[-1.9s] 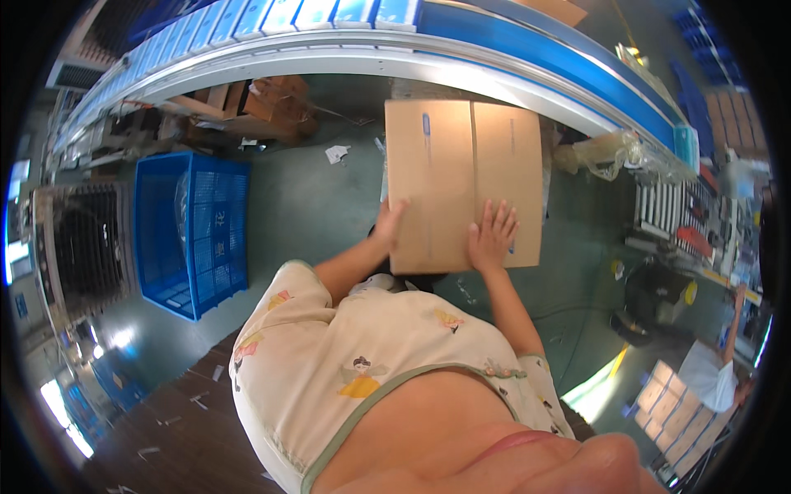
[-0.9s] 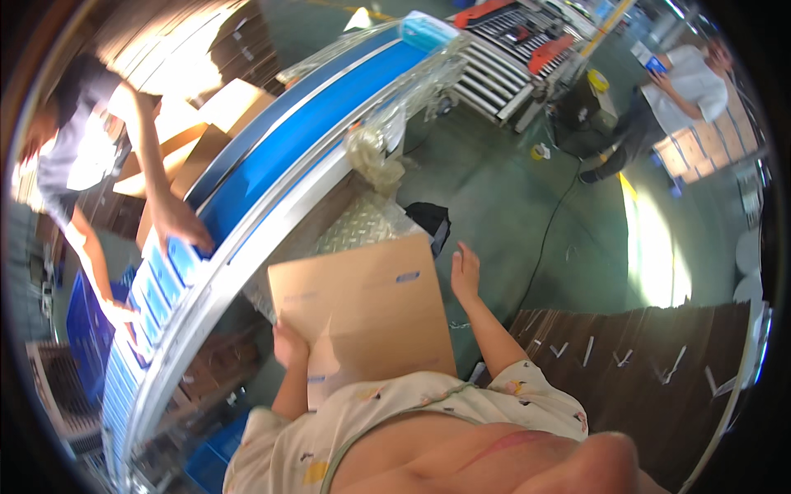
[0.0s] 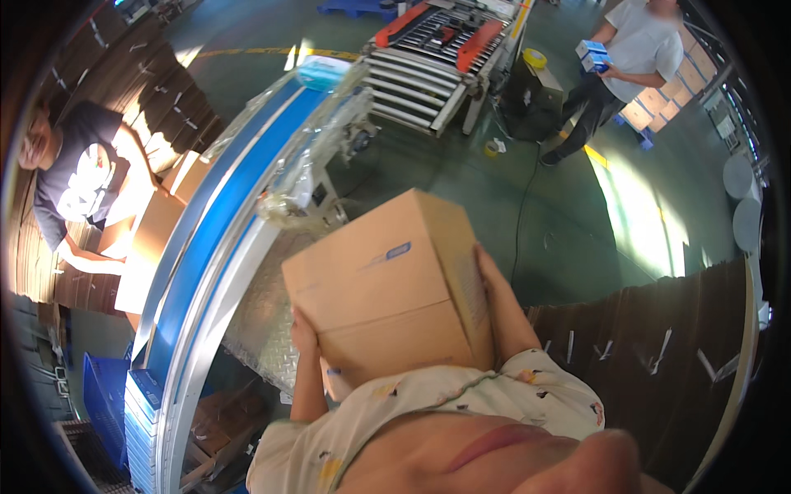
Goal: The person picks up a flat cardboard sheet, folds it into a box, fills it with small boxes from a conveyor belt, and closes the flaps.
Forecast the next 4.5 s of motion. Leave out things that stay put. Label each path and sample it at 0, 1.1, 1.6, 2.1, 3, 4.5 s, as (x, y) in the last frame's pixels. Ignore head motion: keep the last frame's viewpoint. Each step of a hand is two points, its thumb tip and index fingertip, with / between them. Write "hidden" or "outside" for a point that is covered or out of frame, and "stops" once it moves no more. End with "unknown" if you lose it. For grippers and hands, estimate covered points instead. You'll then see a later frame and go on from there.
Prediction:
closed cardboard carton: (389, 296) (449, 94) (418, 46) (421, 31) (433, 19) hidden
left hand: (292, 310)/(304, 317) (387, 74)/(389, 92) (375, 73)/(371, 86) (390, 43)/(373, 50) (443, 101)/(443, 111) (710, 239)/(726, 234)
right hand: (476, 244)/(462, 253) (501, 68)/(490, 75) (429, 34)/(420, 30) (421, 29)/(415, 22) (482, 80)/(476, 81) (429, 139)/(421, 149)

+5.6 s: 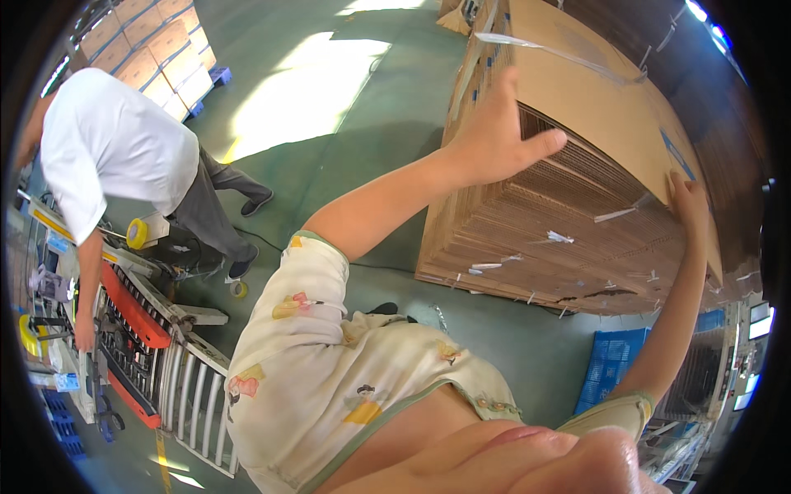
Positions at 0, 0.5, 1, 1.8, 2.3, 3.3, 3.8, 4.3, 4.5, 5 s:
foldable cardboard box: (599, 105) (652, 337) (619, 471) (580, 492) outside (588, 477) (524, 487) (531, 490) (532, 490) (528, 481)
left hand: (550, 129)/(518, 69) (639, 272)/(679, 227) (612, 423)/(636, 427) outside outside outside (521, 484)/outside (569, 482)/(562, 481) (566, 482)/(559, 483) (569, 479)/(554, 484)

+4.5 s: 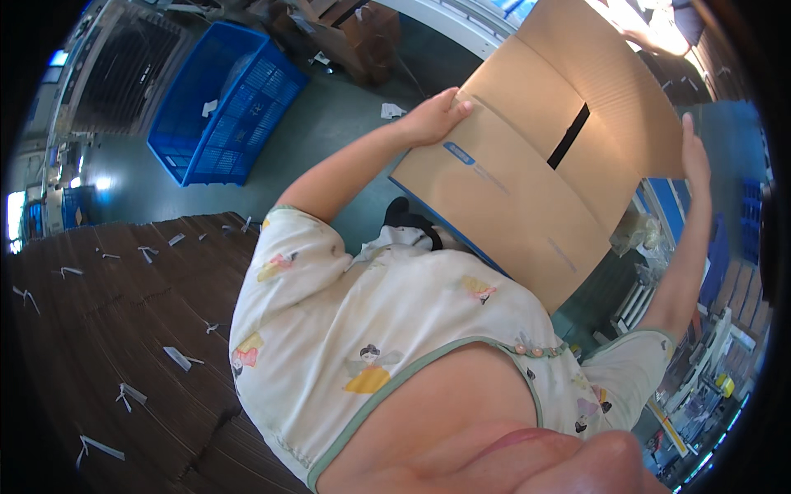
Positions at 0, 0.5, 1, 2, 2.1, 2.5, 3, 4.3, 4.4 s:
foldable cardboard box: (538, 167) (524, 175) (527, 190) (466, 175) (475, 187) (510, 197) (486, 185) (468, 182) (473, 186)
left hand: (466, 104)/(460, 93) (454, 99)/(472, 105) (431, 157)/(432, 167) (410, 321)/(449, 297) (414, 326)/(455, 312) (421, 252)/(440, 242) (400, 110)/(398, 96) (412, 139)/(405, 118) (411, 138)/(404, 117)
right hand: (685, 120)/(681, 126) (594, 202)/(613, 185) (628, 247)/(640, 239) (518, 253)/(502, 235) (504, 261)/(487, 246) (597, 252)/(577, 248) (591, 228)/(597, 231) (556, 265)/(547, 266) (545, 258)/(540, 262)

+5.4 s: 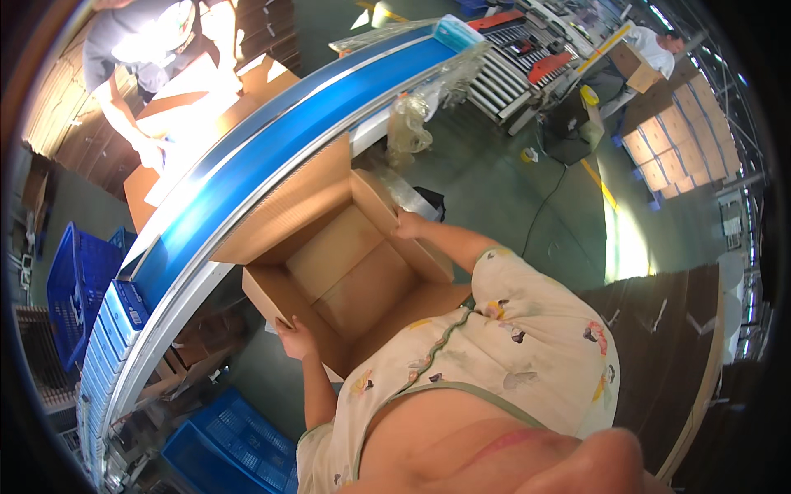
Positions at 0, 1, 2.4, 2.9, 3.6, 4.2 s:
left hand: (293, 317)/(276, 319) (306, 338)/(284, 335) (307, 338)/(286, 335) (308, 340)/(287, 337) (306, 340)/(283, 335) (315, 336)/(287, 333)
right hand: (393, 231)/(395, 208) (425, 258)/(424, 230) (424, 256)/(427, 227) (422, 259)/(417, 230) (416, 261)/(414, 238) (428, 254)/(420, 231)

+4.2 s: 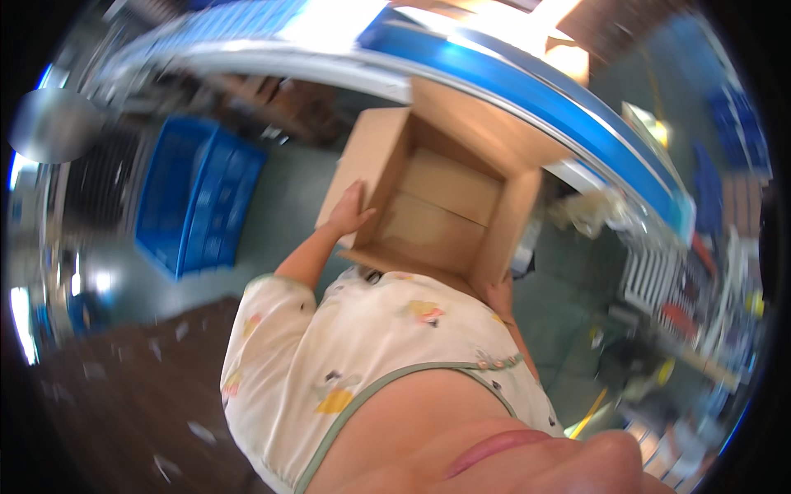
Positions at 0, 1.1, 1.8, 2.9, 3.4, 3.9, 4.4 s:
row of small blue-and-white boxes: hidden (366, 33) (452, 52) (417, 265) (415, 248) stops
row of small blue-and-white boxes: hidden hidden (270, 23) hidden (332, 31) (457, 55) (505, 73)
left hand: (368, 210)/(357, 183) (306, 30)/(289, 22) (414, 43)/(399, 35) (416, 239)/(418, 240) (283, 19)/(268, 19) (400, 42)/(381, 28) (436, 27)/outside
right hand: (488, 280)/(504, 263) (530, 213)/(530, 204) (515, 78)/(520, 79) (429, 261)/(427, 251) (460, 227)/(458, 217) (524, 93)/(549, 84) (562, 100)/(585, 87)

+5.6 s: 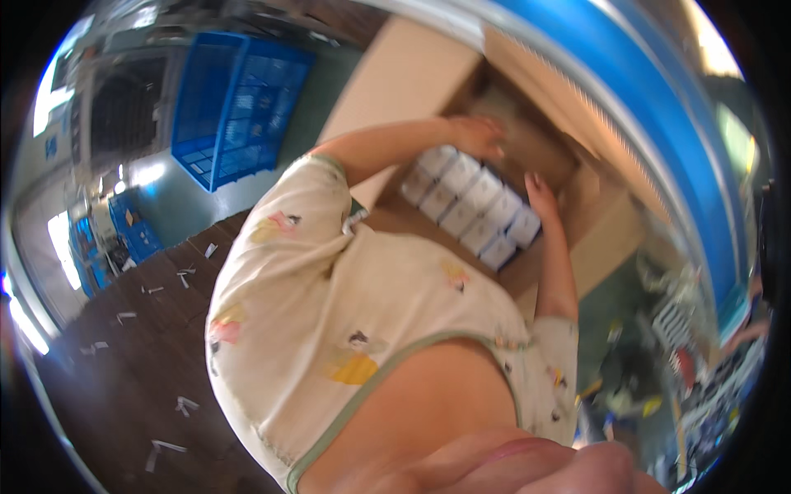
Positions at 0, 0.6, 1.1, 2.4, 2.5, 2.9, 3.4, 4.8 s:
row of small blue-and-white boxes: hidden outside outside (502, 170) (506, 157) (503, 164) stops
row of small blue-and-white boxes: hidden hidden outside hidden hidden hidden outside (529, 141)
left hand: (501, 155)/(501, 139) outside outside (498, 132)/(483, 121) (505, 128)/(500, 123) (497, 142)/(499, 130) outside (503, 122)/(509, 93)
right hand: (525, 177)/(530, 173) (543, 217)/(551, 200) (648, 129)/(661, 109) (538, 170)/(543, 173) (532, 163)/(539, 163) (522, 151)/(526, 154) (543, 197)/(544, 183) (546, 175)/(570, 153)

